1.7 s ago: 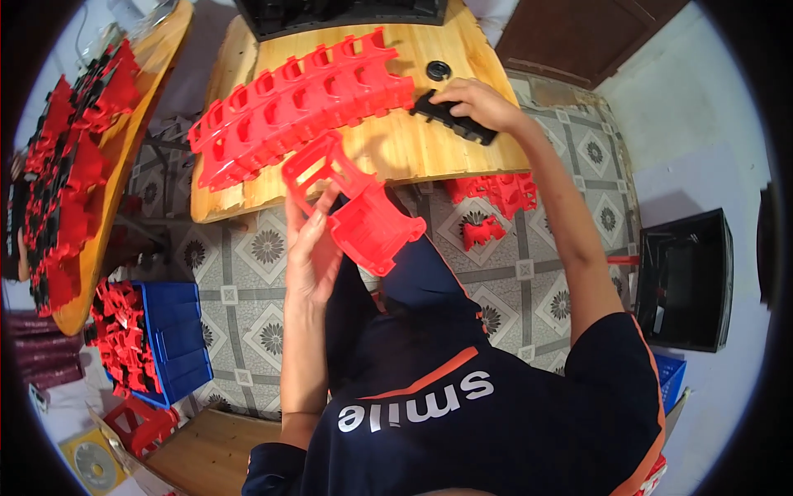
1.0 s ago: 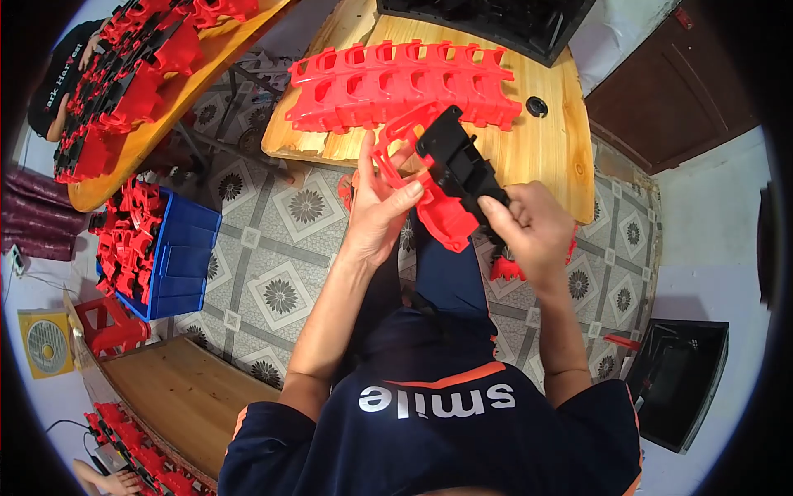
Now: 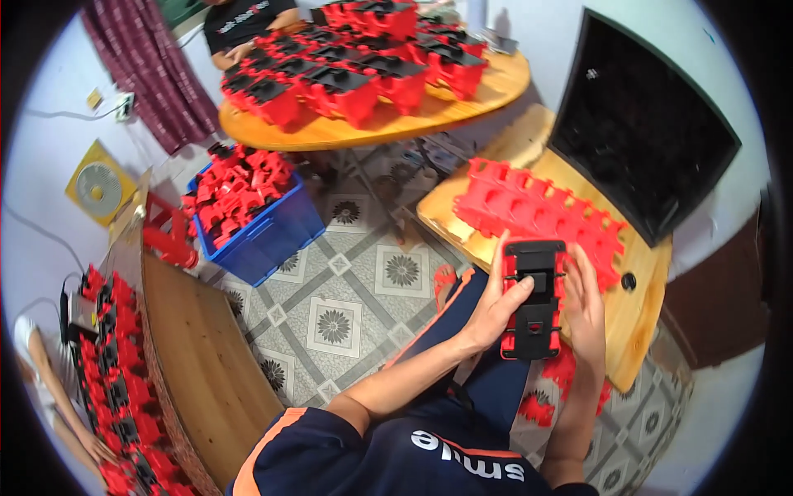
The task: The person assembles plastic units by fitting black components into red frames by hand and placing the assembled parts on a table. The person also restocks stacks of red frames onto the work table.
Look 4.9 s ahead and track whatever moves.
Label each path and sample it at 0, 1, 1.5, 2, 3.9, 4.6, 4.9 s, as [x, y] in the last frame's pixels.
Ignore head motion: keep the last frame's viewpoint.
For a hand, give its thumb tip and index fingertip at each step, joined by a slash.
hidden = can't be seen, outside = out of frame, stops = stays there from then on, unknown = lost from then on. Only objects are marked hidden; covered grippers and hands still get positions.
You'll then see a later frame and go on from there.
red plastic frame: [513, 298] [167, 251] [133, 246] hidden hidden hidden hidden
black plastic chassis: [534, 299] [161, 268] [124, 242] hidden hidden hidden hidden
red plastic frame: [606, 249] [606, 249] [606, 249] [606, 249] [522, 281] [525, 288] [524, 287]
black plastic chassis: hidden hidden hidden hidden [596, 278] [555, 289] [547, 283]
left hand: [530, 280]/[508, 238] [175, 264]/[150, 270] [123, 239]/[127, 254] [163, 212]/[158, 214] [513, 271]/[504, 246] [533, 284]/[503, 245] [537, 289]/[508, 244]
right hand: [566, 293]/[577, 249] [421, 320]/[407, 291] [461, 341]/[456, 313] [481, 329]/[492, 305] [614, 272]/[617, 258] [552, 310]/[571, 310] [542, 306]/[560, 308]

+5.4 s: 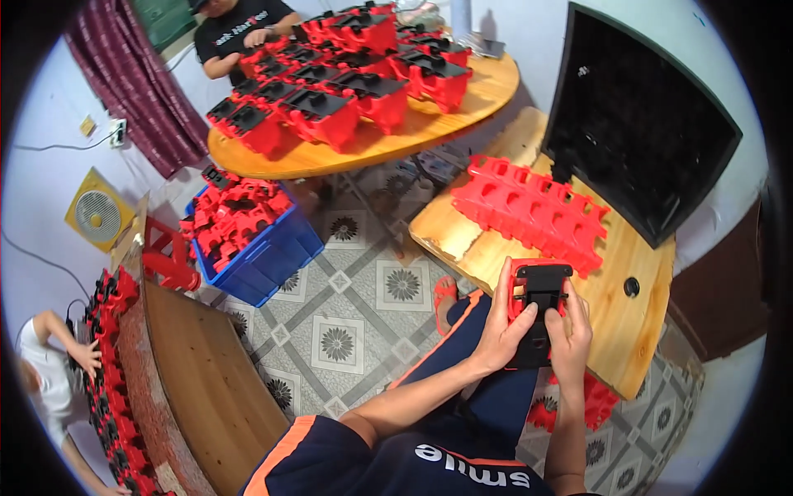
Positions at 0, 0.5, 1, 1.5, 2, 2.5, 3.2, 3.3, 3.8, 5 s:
red plastic frame: [518, 304] [412, 193] [320, 47] [322, 59] hidden hidden hidden hidden hidden hidden
black plastic chassis: [538, 312] [416, 186] [320, 28] hidden hidden hidden hidden hidden hidden hidden
red plastic frame: [590, 236] [590, 236] [590, 236] [590, 236] [590, 236] [644, 252] [509, 247] [506, 245] [512, 280] [335, 178]
black plastic chassis: hidden hidden hidden hidden hidden hidden [562, 169] [586, 159] [539, 271] [341, 154]
left hand: [532, 303]/[505, 259] [390, 184]/[366, 167] [379, 297]/[355, 277] [405, 309]/[387, 287] [570, 250]/[577, 225] [591, 267]/[593, 225] [487, 242]/[488, 227] [482, 239]/[486, 223] [507, 276]/[512, 238] [337, 175]/[302, 157]
right hand: [548, 312]/[569, 282] [451, 267]/[475, 182] [320, 41]/[338, 19] [335, 36]/[350, 22] [600, 250]/[608, 245] [635, 287]/[641, 278] [567, 167]/[570, 160] [582, 158]/[584, 150] [564, 309]/[555, 286] [408, 226]/[375, 161]

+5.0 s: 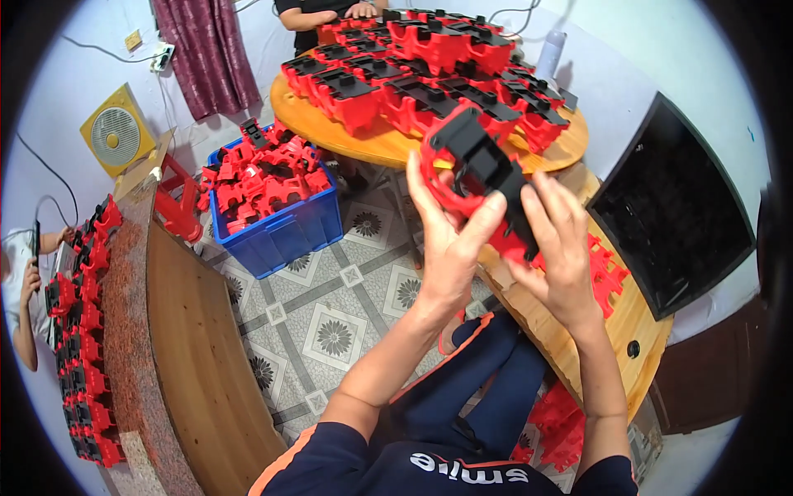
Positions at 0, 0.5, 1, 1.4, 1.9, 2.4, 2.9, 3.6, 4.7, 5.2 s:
red plastic frame: [461, 192] [378, 46] [378, 47] [379, 45] [374, 44] [386, 52] hidden hidden hidden hidden
black plastic chassis: [486, 174] [386, 21] [383, 25] [383, 25] [379, 24] [393, 32] hidden hidden hidden hidden
red plastic frame: [607, 275] [607, 275] [607, 275] [607, 275] [607, 275] [607, 275] [607, 275] [609, 307] [538, 360] [531, 348]
black plastic chassis: hidden hidden hidden hidden hidden hidden hidden hidden [597, 335] [567, 355]
left hand: [479, 193]/[422, 155] [333, 90]/[304, 86] [348, 120]/[318, 110] [348, 121]/[314, 109] [352, 125]/[318, 111] [364, 124]/[329, 106] [496, 220]/[481, 186] [613, 320]/[592, 278] [528, 351]/[523, 328] [535, 340]/[526, 306]
right hand: [507, 258]/[519, 194] [392, 50]/[401, 15] [384, 44]/[390, 24] [389, 41]/[381, 22] [376, 46]/[383, 22] [400, 49]/[414, 28] [627, 277]/[638, 264] [602, 360]/[608, 343] [592, 347]/[598, 342] [567, 382]/[577, 364]

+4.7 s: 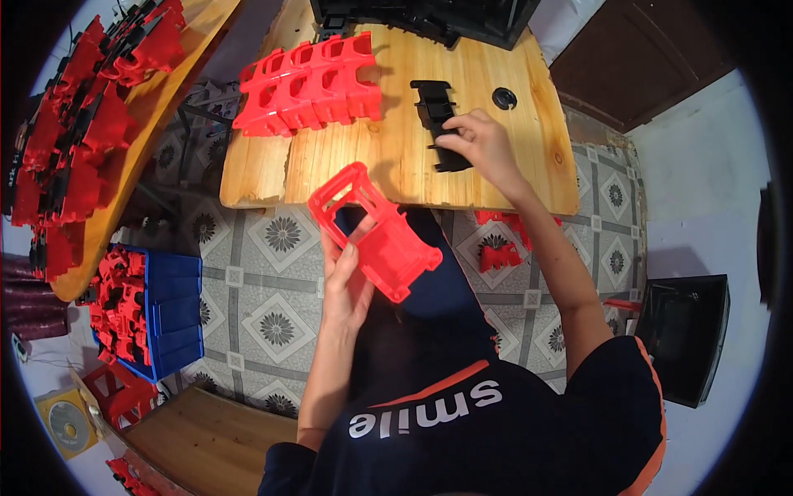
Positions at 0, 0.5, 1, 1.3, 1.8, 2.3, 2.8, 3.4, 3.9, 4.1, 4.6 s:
red plastic frame: [375, 232] [353, 231] [329, 248] [339, 243] [304, 234] [268, 286] [255, 295] outside outside hidden hidden
black plastic chassis: [440, 124] [379, 220] [353, 229] [368, 222] [327, 203] [278, 249] [275, 260] outside outside hidden hidden
red plastic frame: [362, 78] [362, 78] [362, 78] [362, 78] [362, 78] [362, 78] [362, 78] [362, 78] [362, 78] [362, 78] [392, 73]
left hand: [346, 244]/[337, 207] [339, 229]/[316, 188] [341, 247]/[304, 190] [365, 241]/[303, 193] [297, 209]/[245, 190] unknown
right hand: [447, 141]/[451, 128] [419, 243]/[401, 222] [388, 263]/[370, 244] [369, 211]/[379, 166] [359, 258]/[332, 156] [338, 291]/[281, 214] [327, 298]/[281, 219] outside outside outside [403, 103]/[407, 95]

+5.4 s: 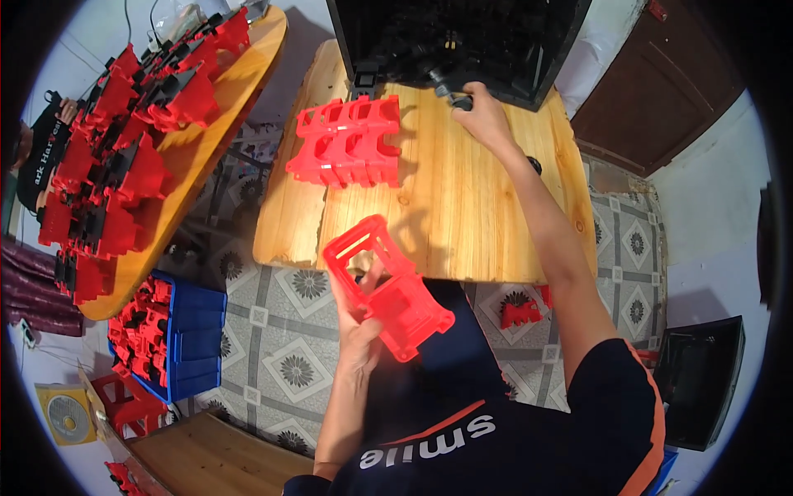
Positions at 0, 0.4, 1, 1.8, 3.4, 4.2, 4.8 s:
red plastic frame: [388, 286] [366, 304] [360, 293] [364, 323] outside [112, 64] [117, 73]
black plastic chassis: [451, 94] [459, 176] [456, 202] [393, 302] outside [149, 25] hidden
left hand: [381, 315]/[342, 256] [321, 323]/[356, 274] [342, 300]/[309, 266] [383, 299]/[330, 258] [378, 310]/[339, 294] stops
right hand: [459, 108]/[466, 87] [475, 177]/[487, 171] [474, 209]/[475, 199] [381, 276]/[388, 247] outside [171, 5]/[184, 6] outside

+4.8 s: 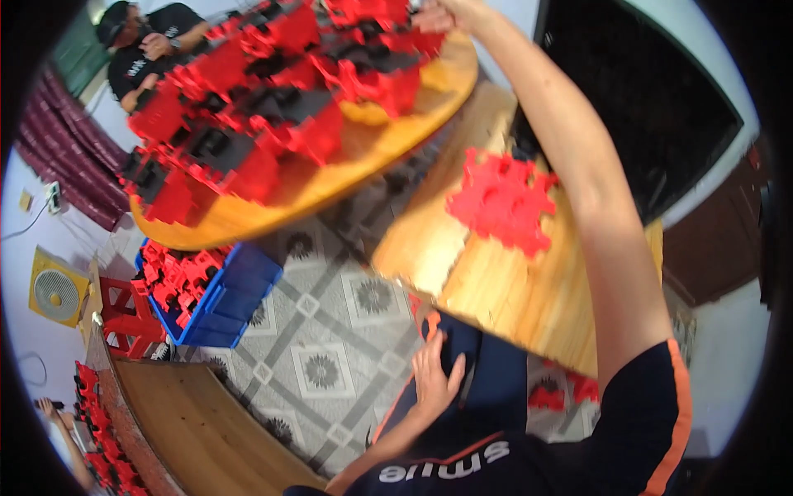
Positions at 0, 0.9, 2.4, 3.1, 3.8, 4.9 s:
red plastic frame: [535, 208] [569, 249] [480, 358] [484, 368] [487, 328] [335, 7]
black plastic chassis: hidden hidden [573, 289] [516, 353] [471, 338] outside
left hand: [459, 358]/[435, 333] [563, 268]/[537, 208] [456, 362]/[444, 310] [498, 370]/[443, 306] [474, 338]/[426, 294] [275, 353]/[234, 316]
right hand: outside [581, 303]/[585, 289] [576, 282]/[567, 267] [519, 374]/[540, 367] [518, 386]/[539, 297] [367, 20]/outside

